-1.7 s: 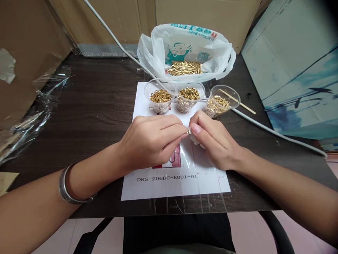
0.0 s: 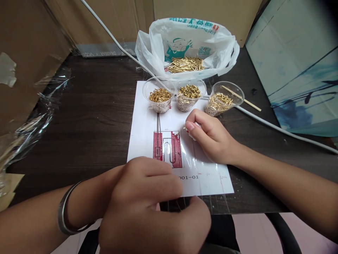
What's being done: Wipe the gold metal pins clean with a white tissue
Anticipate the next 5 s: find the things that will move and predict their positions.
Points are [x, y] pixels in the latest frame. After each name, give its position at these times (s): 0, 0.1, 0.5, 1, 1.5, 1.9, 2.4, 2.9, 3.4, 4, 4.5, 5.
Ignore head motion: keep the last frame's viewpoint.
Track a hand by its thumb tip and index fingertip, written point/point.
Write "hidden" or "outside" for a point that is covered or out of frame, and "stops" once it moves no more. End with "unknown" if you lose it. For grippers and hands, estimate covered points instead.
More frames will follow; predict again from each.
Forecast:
right hand: [187, 125]/[194, 134] [188, 124]/[195, 133] [186, 125]/[192, 134] [182, 129]/[188, 136] stops

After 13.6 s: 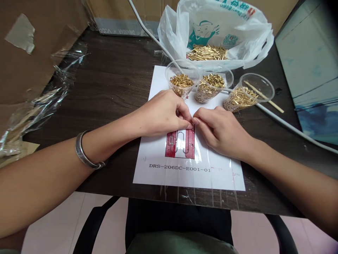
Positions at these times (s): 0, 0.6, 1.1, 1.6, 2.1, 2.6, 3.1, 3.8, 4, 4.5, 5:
crumpled white tissue: hidden hidden hidden [213, 117] [306, 63] [266, 77] [290, 68] [228, 115] [229, 117] [226, 118] [225, 117]
left hand: [191, 125]/[191, 125] [191, 124]/[191, 125] [190, 125]/[193, 125] [196, 122]/[199, 124] [198, 123]/[195, 125] [195, 119]/[197, 125] [196, 120]/[195, 124] [194, 124]/[194, 125] [194, 124]/[195, 125] [199, 125]/[198, 124] [199, 122]/[199, 124]
right hand: [195, 122]/[200, 129] [195, 122]/[200, 129] [197, 119]/[201, 128] [203, 118]/[206, 122] [278, 75]/[262, 77] [246, 92]/[244, 88] [253, 82]/[257, 80] [207, 114]/[204, 115] [207, 117]/[201, 116] [204, 120]/[202, 122] [206, 118]/[202, 120]

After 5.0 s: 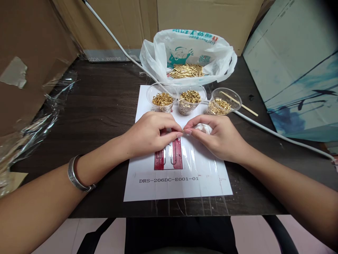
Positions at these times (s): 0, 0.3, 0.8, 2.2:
crumpled white tissue: [204, 128] [203, 129] [202, 129] [199, 134]

